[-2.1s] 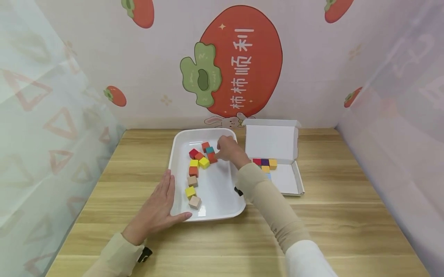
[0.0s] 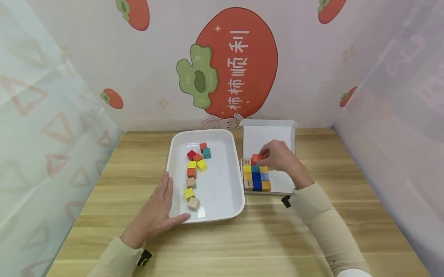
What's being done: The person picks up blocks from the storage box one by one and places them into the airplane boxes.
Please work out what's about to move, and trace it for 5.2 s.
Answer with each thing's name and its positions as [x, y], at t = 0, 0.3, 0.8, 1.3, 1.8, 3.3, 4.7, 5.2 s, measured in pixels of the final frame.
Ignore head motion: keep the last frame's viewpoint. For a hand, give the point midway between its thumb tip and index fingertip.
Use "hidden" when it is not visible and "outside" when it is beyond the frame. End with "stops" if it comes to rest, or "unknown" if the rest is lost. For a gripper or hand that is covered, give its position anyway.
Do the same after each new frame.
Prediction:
orange wooden cube: [257, 159] [274, 166] [273, 170] stops
yellow wooden cube: [202, 165] [202, 165] [202, 165] [202, 165] [202, 165] [201, 161] [274, 175] [275, 176]
right hand: [256, 163] [275, 169] [274, 172] [272, 169] [239, 152] [201, 162] [276, 177] [276, 178]

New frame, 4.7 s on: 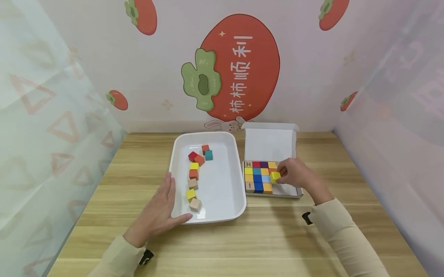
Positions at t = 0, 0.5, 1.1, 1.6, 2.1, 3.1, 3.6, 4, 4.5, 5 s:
teal wooden cube: [209, 155] [209, 155] [209, 155] [209, 155] [209, 155] [209, 154] [219, 149] [242, 154] [275, 170] [277, 183]
right hand: [277, 179] [277, 180] [276, 183] [254, 164] [217, 154] [208, 153] [218, 150] [243, 156] [276, 173] [279, 187]

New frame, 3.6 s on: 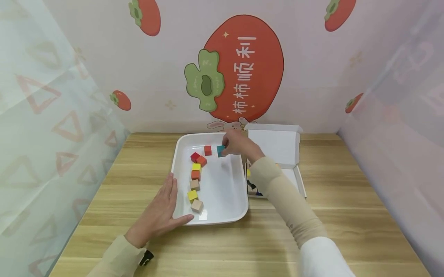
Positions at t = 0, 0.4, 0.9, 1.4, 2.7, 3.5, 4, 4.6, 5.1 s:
teal wooden cube: [221, 151] [244, 156] [278, 172] [279, 186] [279, 191] stops
orange wooden cube: [207, 150] [207, 150] [207, 150] [207, 150] [207, 150] [207, 150] [207, 150] [210, 147] [232, 147]
right hand: [220, 151] [245, 158] [279, 176] [282, 189] [275, 179] [217, 150] [208, 150] [210, 148] [231, 148]

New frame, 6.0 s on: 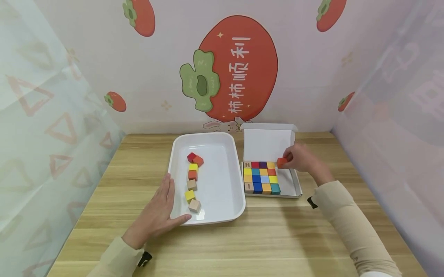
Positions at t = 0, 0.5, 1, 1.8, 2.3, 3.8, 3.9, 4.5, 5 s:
orange wooden cube: [198, 161] [198, 161] [198, 161] [198, 161] [199, 161] [257, 151] [267, 151] [284, 169] [281, 172]
right hand: [282, 165] [279, 167] [276, 159] [211, 150] [198, 160] [255, 153] [266, 153] [284, 171] [282, 175]

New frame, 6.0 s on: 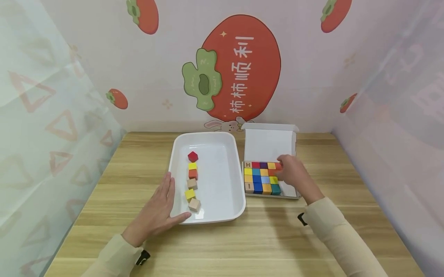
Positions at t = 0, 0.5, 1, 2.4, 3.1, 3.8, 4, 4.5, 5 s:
red wooden cube: [193, 156] [193, 156] [193, 156] [210, 143] [265, 162] [284, 178] stops
right hand: [274, 169] [227, 154] [201, 156] [210, 145] [266, 165] [287, 180] [286, 181] [284, 182] [257, 168]

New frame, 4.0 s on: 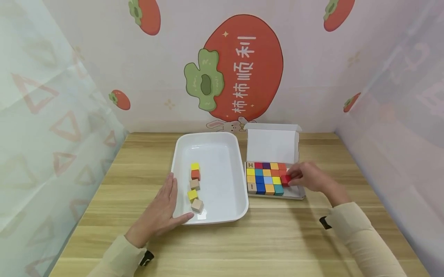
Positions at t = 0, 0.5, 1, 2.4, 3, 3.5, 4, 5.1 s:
yellow wooden cube: [195, 166] [195, 166] [195, 166] [195, 166] [196, 167] [209, 161] [247, 169] [288, 188]
right hand: [288, 182] [287, 183] [260, 168] [194, 167] [194, 169] [208, 163] [248, 173] [289, 191]

